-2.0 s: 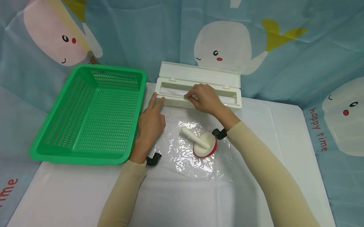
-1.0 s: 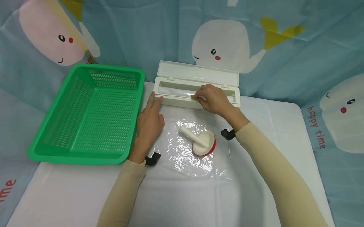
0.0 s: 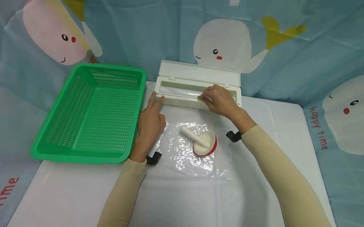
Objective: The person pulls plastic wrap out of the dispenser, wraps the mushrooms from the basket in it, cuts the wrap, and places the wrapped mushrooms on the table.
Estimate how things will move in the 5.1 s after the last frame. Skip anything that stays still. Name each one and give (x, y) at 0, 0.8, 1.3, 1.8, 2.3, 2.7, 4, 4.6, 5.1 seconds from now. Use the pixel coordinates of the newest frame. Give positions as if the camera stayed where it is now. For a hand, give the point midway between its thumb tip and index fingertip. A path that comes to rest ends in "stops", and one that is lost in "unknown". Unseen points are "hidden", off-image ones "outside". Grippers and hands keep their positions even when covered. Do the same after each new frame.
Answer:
small green slide cutter: (200, 98) (212, 99) (219, 99) (223, 99) (227, 100) (232, 101) (240, 102) (242, 100) (242, 100)
right hand: (198, 99) (210, 100) (217, 101) (221, 101) (226, 102) (230, 103) (239, 103) (243, 103) (242, 120)

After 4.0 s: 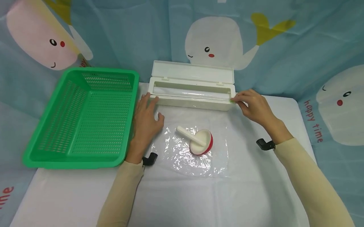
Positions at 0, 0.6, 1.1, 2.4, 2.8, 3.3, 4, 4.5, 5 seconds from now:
left hand: (153, 105) (153, 104) (152, 104) (153, 125) (162, 162) (156, 169) (162, 172) (155, 173) (152, 174)
right hand: (233, 101) (237, 100) (237, 117) (227, 154) (219, 176) (221, 176) (221, 177) (222, 179) (222, 181)

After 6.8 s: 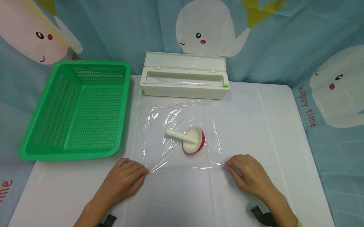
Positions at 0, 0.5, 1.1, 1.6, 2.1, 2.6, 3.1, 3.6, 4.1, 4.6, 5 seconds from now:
red and white toy mushroom: (189, 139) (188, 138) (188, 136) (189, 129) (187, 119) (185, 113) stops
clear plastic wrap sheet: (182, 136) (181, 136) (181, 129) (181, 123) (181, 119) (179, 115) (179, 116) (179, 116) (179, 116) (182, 115) (179, 116)
left hand: (141, 174) (138, 172) (142, 151) (143, 130) (141, 120) (141, 121) (141, 123) (141, 121) (143, 116) (166, 119) (163, 120)
right hand: (225, 169) (226, 166) (221, 147) (218, 121) (208, 105) (204, 106) (206, 108) (205, 108) (209, 108) (200, 109) (191, 117)

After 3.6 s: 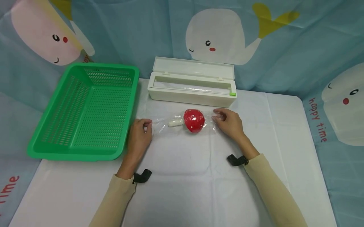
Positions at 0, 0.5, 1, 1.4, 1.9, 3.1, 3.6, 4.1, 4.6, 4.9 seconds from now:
left hand: (146, 124) (149, 120) (171, 124) (168, 125) (166, 121) (173, 124) (167, 122) (179, 120) (180, 122) (183, 121)
right hand: (211, 115) (215, 115) (206, 116) (196, 123) (196, 123) (197, 120) (199, 112) (190, 115) stops

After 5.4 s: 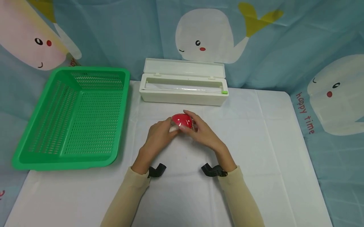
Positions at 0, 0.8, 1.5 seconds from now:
right hand: (179, 121) (182, 121) (184, 129)

